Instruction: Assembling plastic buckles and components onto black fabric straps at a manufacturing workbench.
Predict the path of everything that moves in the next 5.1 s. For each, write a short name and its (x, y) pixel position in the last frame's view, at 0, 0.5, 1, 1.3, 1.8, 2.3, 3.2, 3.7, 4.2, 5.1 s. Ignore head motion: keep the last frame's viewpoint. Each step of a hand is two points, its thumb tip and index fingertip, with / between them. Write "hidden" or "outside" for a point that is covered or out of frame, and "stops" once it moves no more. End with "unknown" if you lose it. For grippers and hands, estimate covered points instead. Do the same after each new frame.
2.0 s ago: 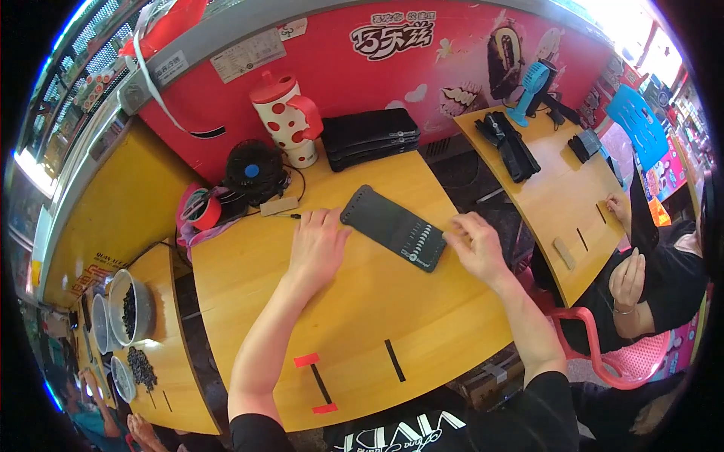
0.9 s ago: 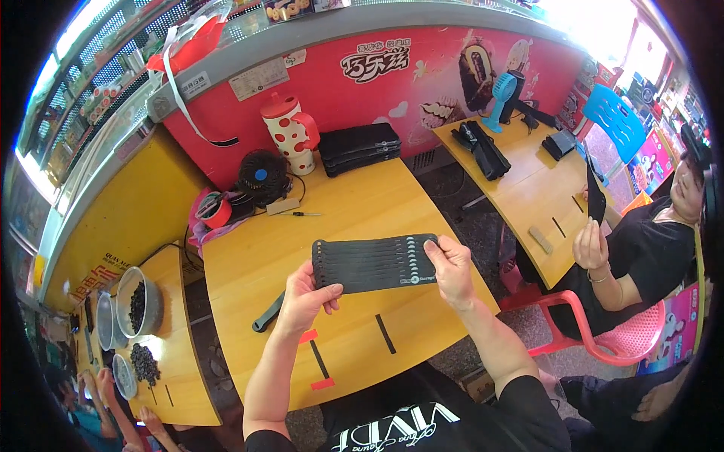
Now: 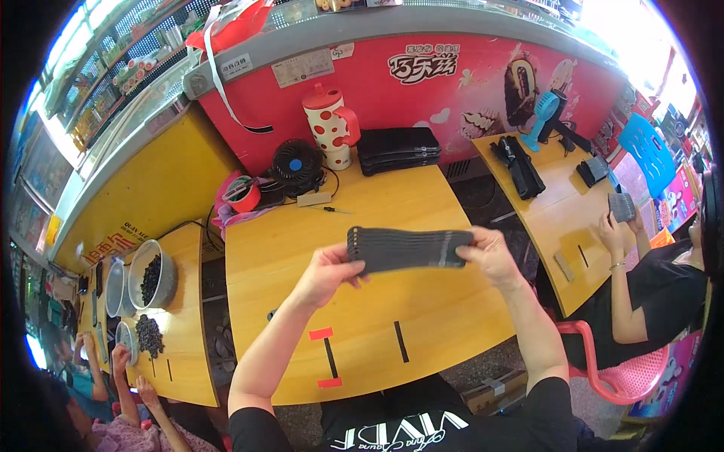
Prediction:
flat bundle of black straps: (409, 249) (423, 221) (424, 213) (421, 161) (398, 134) (394, 136) (403, 131) (426, 204) (422, 175) (408, 140)
left hand: (365, 268)/(372, 258) (367, 236)/(381, 219) (382, 224)/(387, 232) (382, 161)/(388, 170) (362, 147)/(364, 150) (360, 148)/(360, 151) (367, 150)/(368, 151) (382, 201)/(382, 186) (376, 170)/(375, 161) (372, 153)/(369, 147)
right hand: (457, 250)/(452, 239) (480, 223)/(469, 212) (470, 208)/(465, 205) (463, 154)/(460, 157) (432, 121)/(430, 122) (426, 124)/(427, 126) (440, 119)/(440, 117) (481, 207)/(472, 203) (468, 174)/(468, 165) (450, 134)/(453, 126)

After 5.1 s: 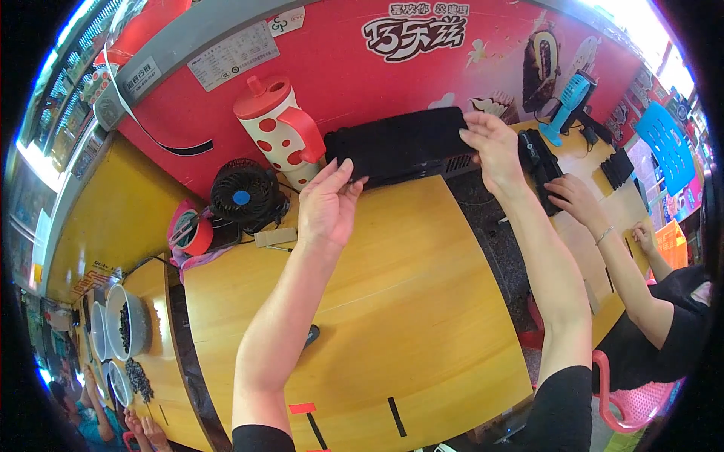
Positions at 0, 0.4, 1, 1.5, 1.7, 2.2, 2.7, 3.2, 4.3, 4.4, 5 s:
flat bundle of black straps: (402, 141) (388, 132) (383, 135) (446, 162) (425, 155) (388, 135) (407, 115) (409, 124) (384, 134) (384, 135) (382, 140)
left hand: (349, 165)/(345, 155) (334, 160)/(331, 152) (331, 158)/(327, 155) (373, 181)/(379, 164) (360, 161)/(361, 144) (352, 162)/(350, 147) (335, 164)/(319, 168) (335, 164)/(326, 167) (328, 158)/(330, 160) (329, 158)/(332, 161) (333, 163)/(332, 162)
right hand: (462, 131)/(465, 117) (433, 123)/(434, 113) (434, 126)/(436, 113) (513, 136)/(513, 133) (493, 144)/(486, 130) (454, 126)/(450, 117) (470, 132)/(465, 119) (467, 145)/(463, 133) (444, 123)/(440, 112) (444, 125)/(440, 114) (440, 133)/(435, 124)

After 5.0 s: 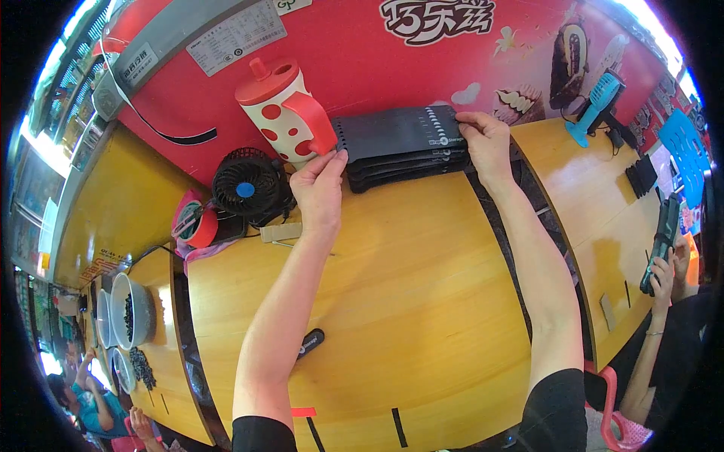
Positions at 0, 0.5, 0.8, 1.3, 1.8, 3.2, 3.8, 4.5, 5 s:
black strap with white logo: (307, 345) (307, 345) (307, 345) (307, 345) (279, 377) outside outside (269, 445) (267, 448)
thread snips: (188, 221) (188, 221) (188, 221) (188, 221) (188, 221) (188, 221) (188, 221) (188, 226) (526, 217)
left hand: (344, 154)/(344, 153) (342, 150)/(344, 149) (343, 154)/(343, 153) (340, 163)/(338, 165) (301, 356)/(289, 336) outside outside (294, 433)/(283, 426) (287, 430)/(276, 423)
right hand: (462, 126)/(456, 116) (463, 128)/(458, 117) (458, 131)/(456, 120) (468, 130)/(467, 121) (394, 362)/(392, 355) outside outside (200, 217)/(202, 212) (533, 227)/(526, 203)

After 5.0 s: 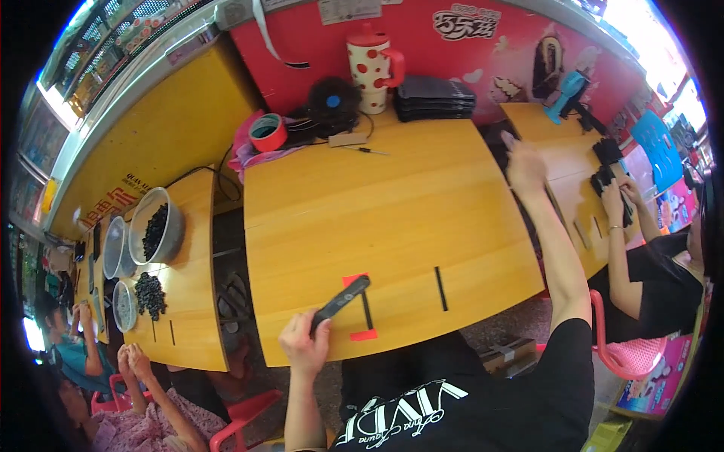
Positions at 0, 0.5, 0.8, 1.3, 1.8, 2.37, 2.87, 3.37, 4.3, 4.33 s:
black strap with white logo: (329, 310) (334, 315) (378, 327) (351, 314) (347, 313) (393, 316) (395, 340) (414, 371) (426, 356) (426, 355)
thread snips: (510, 142) (569, 204) stops
left hand: (329, 321)/(319, 313) (328, 328)/(318, 317) (359, 337)/(350, 321) (339, 329)/(328, 317) (341, 324)/(330, 314) (376, 328)/(365, 313) (374, 370)/(378, 375) (370, 385)/(380, 407) (423, 381)/(421, 360) (425, 376)/(425, 360)
right hand: (516, 157)/(510, 141) (524, 197)/(526, 189) (428, 300)/(417, 279) (554, 192)/(559, 186) (558, 194)/(559, 191) (427, 316)/(425, 301) (444, 310)/(444, 305) (445, 348)/(454, 330) (427, 365)/(423, 354) (428, 362)/(425, 349)

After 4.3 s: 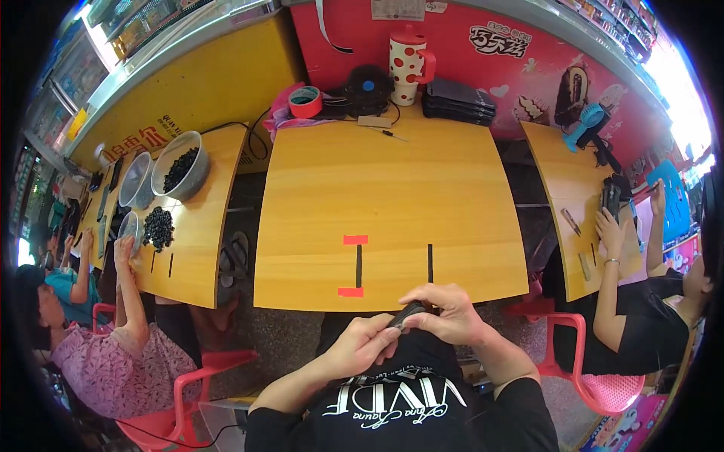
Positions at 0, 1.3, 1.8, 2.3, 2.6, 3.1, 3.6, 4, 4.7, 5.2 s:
black strap with white logo: (405, 314) (390, 320) (351, 298) (338, 297) (352, 295) (372, 318) (380, 319) (381, 311) (384, 312) (381, 322)
small black-handled screwdriver: (394, 134) (394, 134) (394, 134) (387, 140) (406, 207) (405, 303) (404, 296) (405, 297) (406, 308) (406, 327)
left hand: (400, 336)/(403, 323) (396, 317)/(409, 313) (344, 281)/(367, 281) (331, 277)/(351, 275) (346, 279)/(365, 270) (370, 298)/(384, 291) (381, 303)/(393, 296) (382, 305)/(392, 297) (386, 315)/(395, 308) (380, 329)/(386, 317)
right hand: (406, 320)/(405, 306) (426, 287)/(418, 287) (428, 237)/(430, 235) (386, 142)/(390, 137) (417, 218)/(412, 210) (410, 311)/(402, 301) (421, 305)/(412, 295) (419, 314)/(410, 296) (403, 317)/(404, 304) (406, 327)/(410, 318)

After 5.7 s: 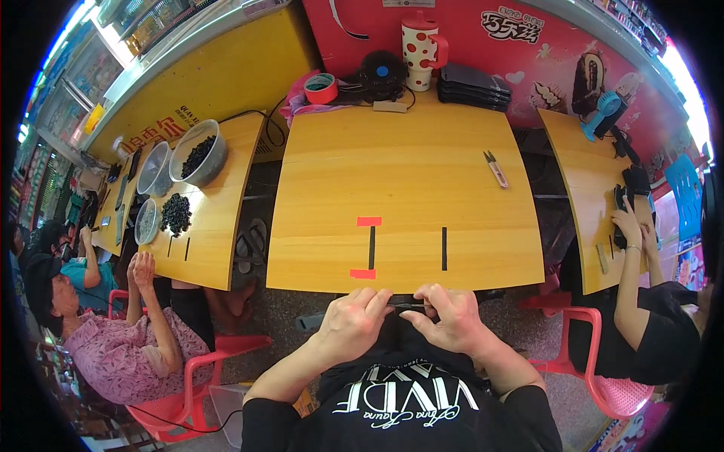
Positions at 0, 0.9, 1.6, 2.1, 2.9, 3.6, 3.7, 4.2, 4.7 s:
black strap with white logo: (390, 305) (395, 290) (396, 303) (392, 299) (372, 282) (287, 229) (327, 252) (410, 227) (417, 223)
black strap with white logo: hidden hidden hidden hidden (375, 299) (426, 350) (426, 259) (432, 148) (433, 161)
small black-handled screwdriver: (411, 305) (416, 290) (412, 284) (403, 284) (380, 283) (421, 140) (423, 128) (432, 90) (425, 112)
left hand: (388, 310)/(387, 294) (393, 293)/(389, 277) (404, 289)/(415, 279) (392, 267)/(407, 271) (362, 235)/(381, 240) (260, 170)/(285, 172) (306, 170)/(340, 176) (441, 183)/(441, 185) (440, 184)/(431, 176)
right hand: (412, 313)/(423, 301) (408, 296)/(428, 297) (424, 293)/(434, 294) (411, 288)/(431, 293) (386, 293)/(400, 274) (508, 309)/(508, 306) (475, 216)/(480, 218) (429, 102)/(439, 106) (422, 124)/(430, 120)

